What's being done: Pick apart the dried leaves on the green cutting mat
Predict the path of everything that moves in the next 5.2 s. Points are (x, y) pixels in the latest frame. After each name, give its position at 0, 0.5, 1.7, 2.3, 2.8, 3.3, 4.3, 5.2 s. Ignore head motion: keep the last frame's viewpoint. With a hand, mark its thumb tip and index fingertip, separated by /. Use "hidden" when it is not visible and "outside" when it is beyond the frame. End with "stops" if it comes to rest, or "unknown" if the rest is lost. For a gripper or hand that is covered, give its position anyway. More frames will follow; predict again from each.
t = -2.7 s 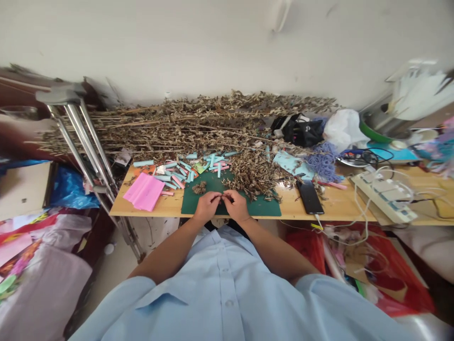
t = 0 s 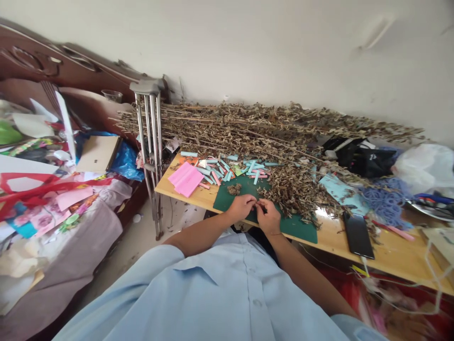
small clump of dried leaves: (256, 203) (254, 202) (255, 200) (252, 200) (250, 198) (251, 199) (266, 193) (263, 195)
left hand: (254, 202)/(258, 204) (253, 203)/(257, 203) (248, 198)/(255, 197) (249, 198)/(252, 196) (248, 197)/(253, 195) (250, 199)/(254, 197) (264, 196)/(267, 191) (261, 193)/(265, 190)
right hand: (258, 205)/(259, 200) (258, 206)/(256, 201) (258, 203)/(255, 199) (256, 203)/(254, 200) (267, 199)/(266, 196) (267, 195)/(269, 194) (269, 193)/(267, 189) (264, 193)/(264, 190)

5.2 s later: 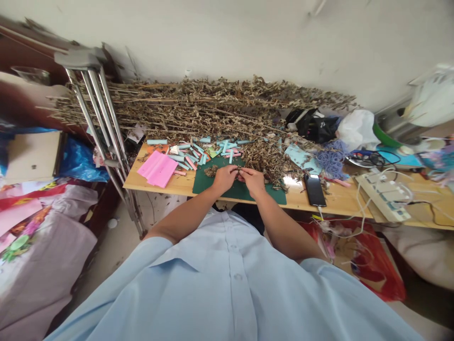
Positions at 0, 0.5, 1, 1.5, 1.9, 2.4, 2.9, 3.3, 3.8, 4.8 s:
small clump of dried leaves: (239, 173) (238, 173) (233, 168) (231, 173) (231, 178) stops
left hand: (237, 171)/(240, 168) (238, 173)/(238, 168) (233, 167)/(235, 165) (232, 168)/(232, 166) (231, 177)/(231, 175) (232, 178)/(232, 177) (231, 177)/(232, 175) (232, 178)/(232, 177) stops
right hand: (239, 171)/(239, 168) (239, 175)/(236, 169) (251, 171)/(246, 167) (246, 173)/(243, 169) (237, 175)/(233, 172) (235, 177)/(233, 178) (236, 181)/(229, 177) (237, 178)/(233, 174) stops

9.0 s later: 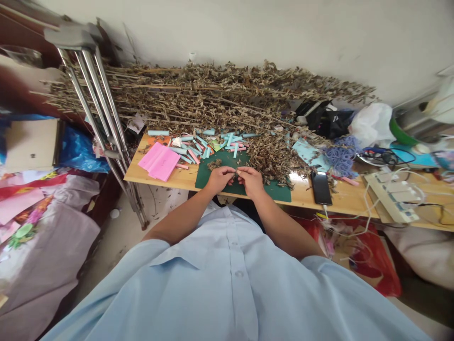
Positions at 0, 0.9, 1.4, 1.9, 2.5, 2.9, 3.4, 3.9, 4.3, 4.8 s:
right hand: (238, 172)/(238, 169) (239, 170)/(240, 166) (241, 171)/(239, 170) (237, 171)/(238, 164) (241, 169)/(240, 167) (239, 169)/(238, 167) (239, 172)/(238, 165) (240, 182)/(237, 177) (236, 194)/(232, 194) (237, 175)/(236, 169)

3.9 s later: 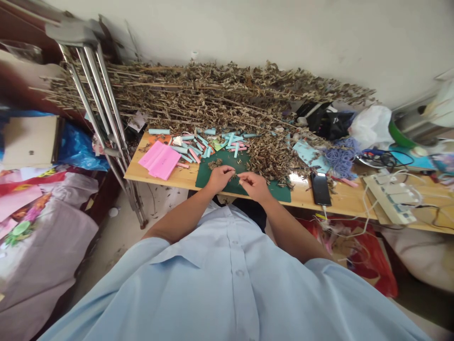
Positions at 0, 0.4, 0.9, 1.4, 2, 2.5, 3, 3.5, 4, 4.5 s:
right hand: (241, 182)/(238, 177) (237, 194)/(233, 193) (238, 175)/(237, 169) (241, 171)/(242, 168) (233, 200)/(229, 199) (235, 177)/(234, 178) (237, 173)/(238, 170) (238, 171)/(239, 168) (237, 173)/(237, 168) (238, 169)/(240, 168)

